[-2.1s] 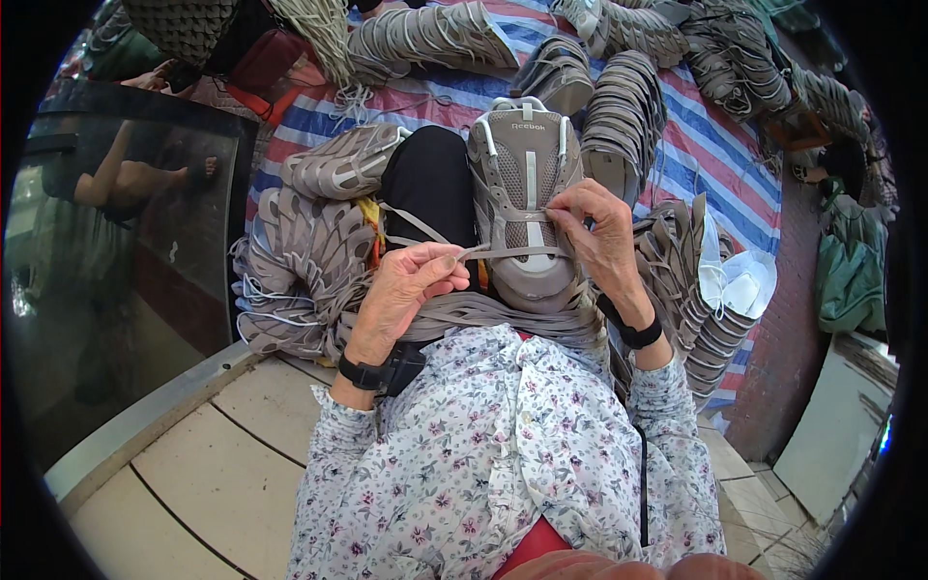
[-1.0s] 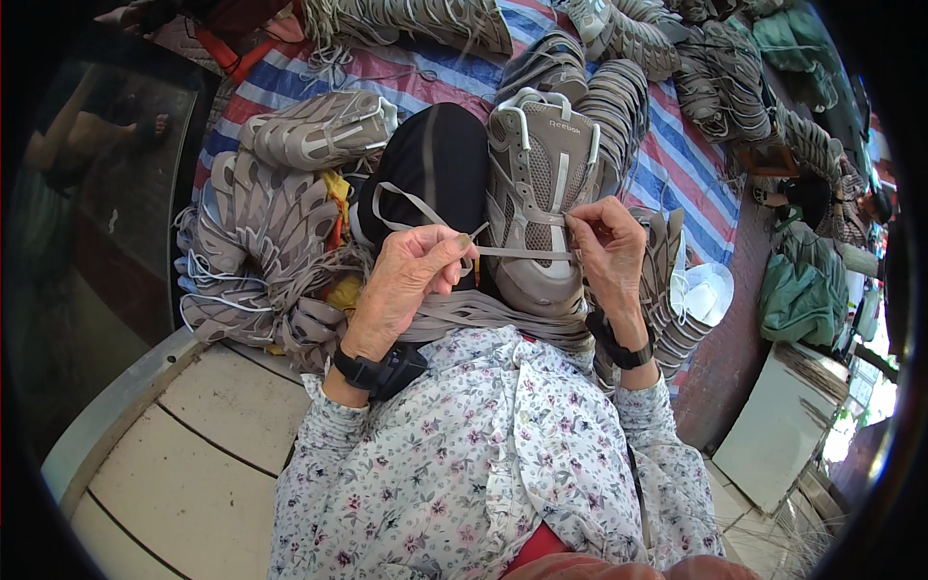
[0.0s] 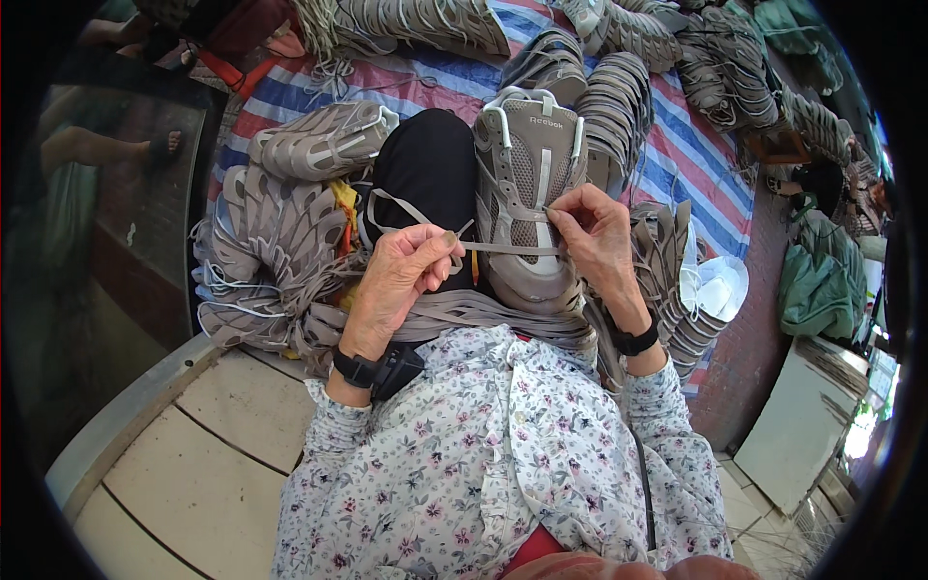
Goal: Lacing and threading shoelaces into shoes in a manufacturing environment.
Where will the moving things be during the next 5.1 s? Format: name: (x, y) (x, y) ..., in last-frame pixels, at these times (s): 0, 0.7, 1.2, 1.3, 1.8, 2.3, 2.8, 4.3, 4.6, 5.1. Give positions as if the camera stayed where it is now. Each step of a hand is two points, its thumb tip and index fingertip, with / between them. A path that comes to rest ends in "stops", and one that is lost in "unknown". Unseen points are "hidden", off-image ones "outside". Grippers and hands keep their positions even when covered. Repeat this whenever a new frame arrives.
gray Reebok shoe upper: (532, 197) (522, 197) (522, 197) (520, 196) (517, 193) (516, 190) (523, 193) (493, 184) (488, 178) (486, 173)
flat gray shoelace: (478, 246) (471, 244) (470, 244) (471, 243) (468, 239) (465, 233) (464, 230) (256, 217) (219, 251) (168, 290)
left hand: (449, 232)/(458, 251) (445, 230)/(454, 248) (447, 229)/(457, 248) (447, 228)/(457, 247) (443, 227)/(453, 243) (438, 221)/(452, 232) (444, 213)/(460, 211) unknown
right hand: (552, 217)/(555, 216) (550, 213)/(554, 215) (547, 205)/(554, 205) (539, 207)/(544, 207) (548, 205)/(542, 191) (522, 219)/(514, 202) (499, 209)/(496, 197) (539, 144)/(534, 145) (531, 152)/(525, 152) (489, 180)/(480, 174)

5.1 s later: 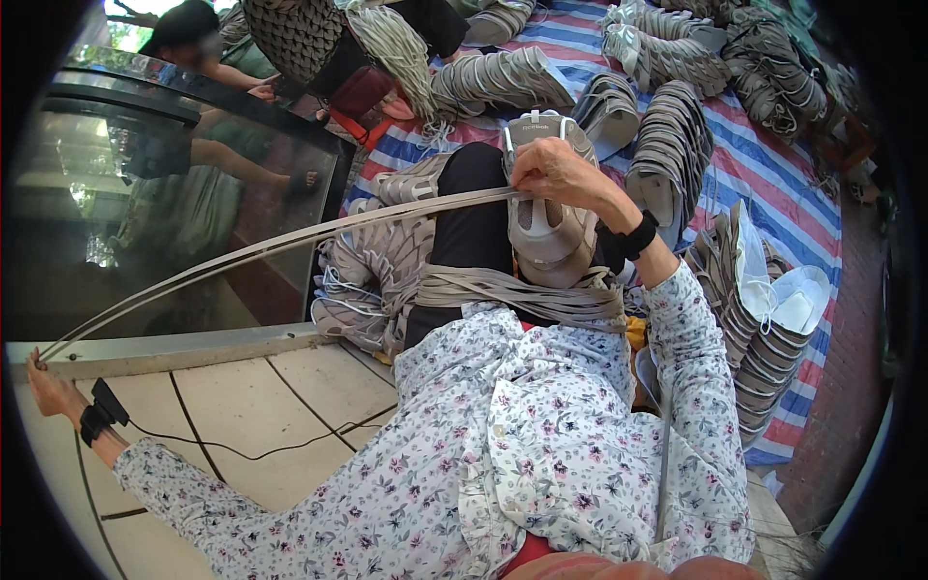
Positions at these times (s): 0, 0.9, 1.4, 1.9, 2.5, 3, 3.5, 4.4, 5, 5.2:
gray Reebok shoe upper: (551, 200) (554, 198) (564, 210) (557, 221) (553, 208) (550, 203) stops
flat gray shoelace: (283, 241) (572, 188) (543, 209) (522, 229) (515, 225) (475, 173) (511, 215) (523, 228) (528, 240) (534, 237)
left hand: (32, 359)/(34, 350) (284, 176)/(287, 161) (526, 142)/(525, 131) (493, 188)/(492, 182) (481, 211)/(479, 235) (388, 137)/(404, 175) (415, 241)/(409, 247) (518, 248)/(523, 220) (525, 255)/(536, 252) (521, 241)/(529, 244)
right hand: (523, 187)/(516, 182) (737, 170)/(734, 160) (567, 127)/(569, 122) (562, 140)/(566, 126) (527, 150)/(520, 147) (416, 182)/(408, 193) (605, 156)/(612, 163) (530, 237)/(530, 230) (534, 250)/(536, 243) (542, 219)/(540, 203)

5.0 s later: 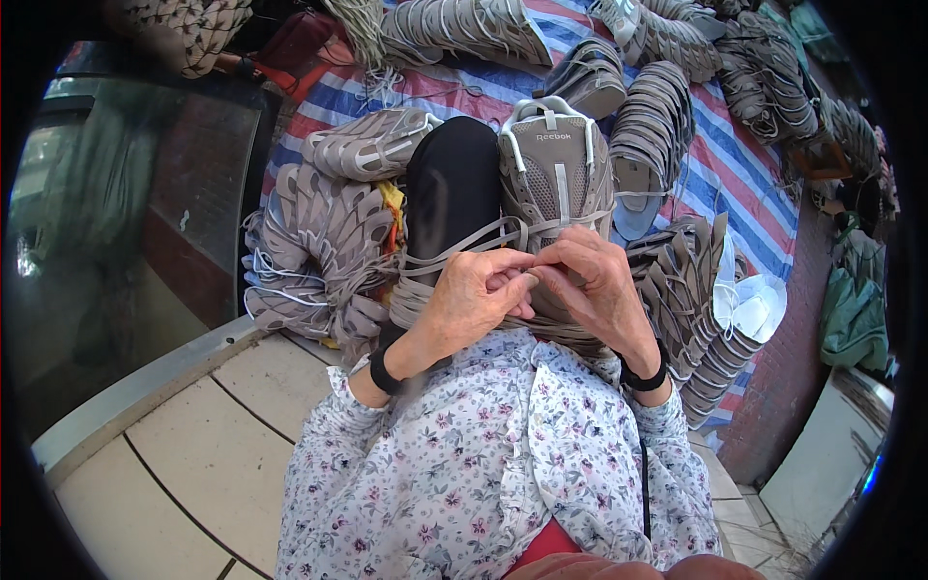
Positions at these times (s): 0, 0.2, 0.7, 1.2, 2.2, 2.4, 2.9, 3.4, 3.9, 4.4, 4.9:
flat gray shoelace: (515, 239) (521, 236) (527, 239) (527, 231) (513, 231) (519, 230) (531, 233) (525, 231) (525, 232) (532, 230) (551, 225)
left hand: (530, 277)/(538, 269) (522, 256)/(526, 255) (523, 232)/(523, 252) (522, 228)/(510, 238) (516, 247)/(507, 223) (517, 245)/(508, 223) (524, 237)/(516, 222) (515, 240)/(512, 226) (515, 233)/(515, 219) (514, 231)/(514, 220) (509, 224)/(515, 214)
right hand: (542, 274)/(545, 266) (550, 235)/(553, 218) (552, 236)/(560, 230) (547, 235)/(555, 229) (538, 222)/(538, 215) (535, 226)/(529, 220) (539, 225)/(538, 226) (535, 228)/(538, 227) (536, 228)/(534, 223) (543, 220)/(539, 214) (576, 157)/(560, 141)

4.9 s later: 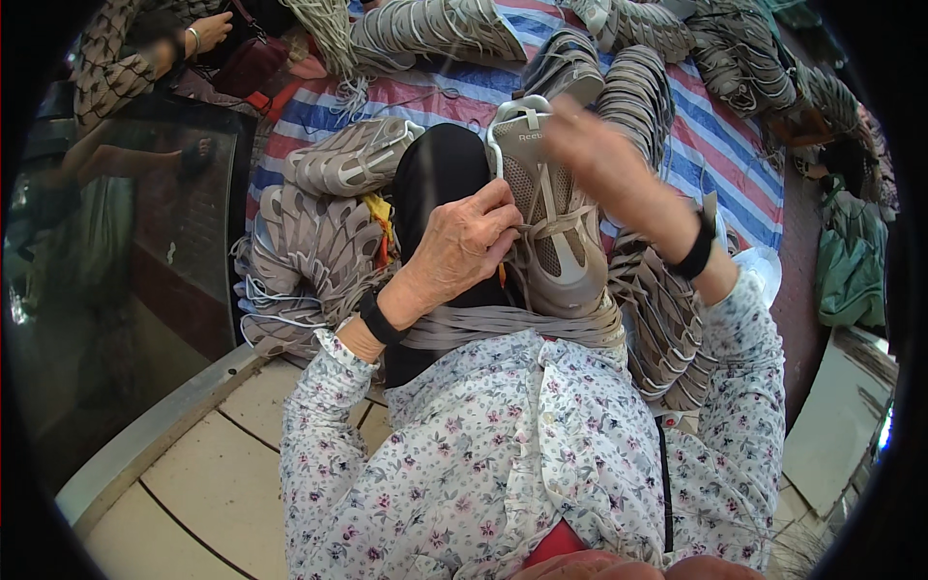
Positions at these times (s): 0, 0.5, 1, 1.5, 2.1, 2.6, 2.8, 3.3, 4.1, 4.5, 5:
gray Reebok shoe upper: (547, 203) (552, 204) (552, 204) (552, 204) (554, 207) (561, 207) (562, 199) (549, 215) (533, 216) stops
flat gray shoelace: (548, 225) (551, 219) (568, 201) (570, 202) (595, 198) (597, 197) (610, 218) (651, 220) (769, 351) (600, 254) (557, 225)
left hand: (509, 229)/(514, 219) (503, 265)/(512, 250) (508, 254)/(502, 265) (516, 259)/(521, 259) (556, 207)/(563, 191) (557, 197)/(559, 180) (568, 198)/(583, 175) (556, 214)/(561, 186) (531, 215)/(531, 194) (534, 213)/(542, 184) (541, 228)/(548, 201)
right hand: (570, 155)/(553, 141) (616, 175)/(605, 150) (673, 122)/(672, 116) (698, 125)/(690, 112) (724, 116)/(719, 108) (600, 199)/(606, 194) (621, 221)/(617, 228) (772, 277)/(766, 272) (814, 382)/(816, 374) (811, 298)/(808, 281) (567, 226)/(564, 231)

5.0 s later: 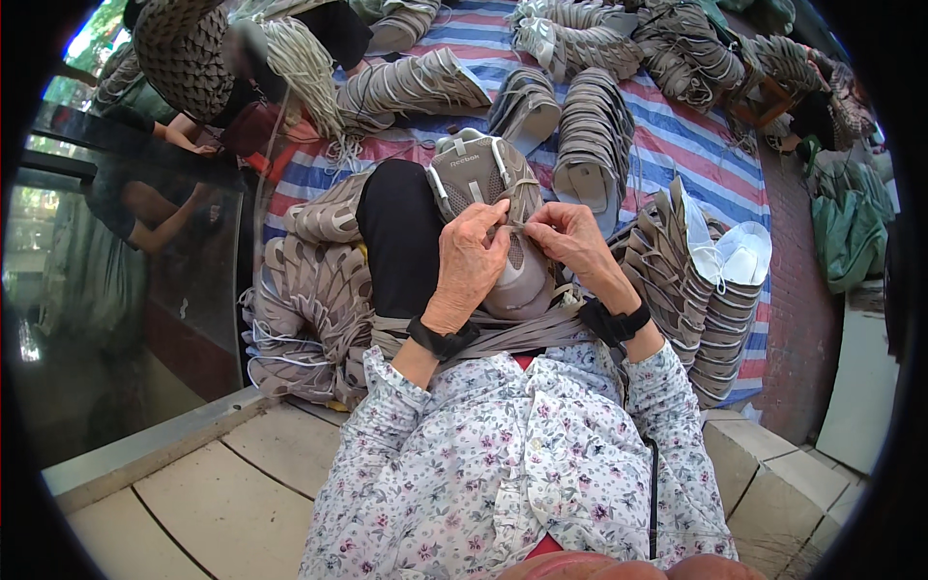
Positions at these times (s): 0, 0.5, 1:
right hand: (529, 226)/(529, 233) (525, 222)/(529, 221) (532, 214)/(532, 210)

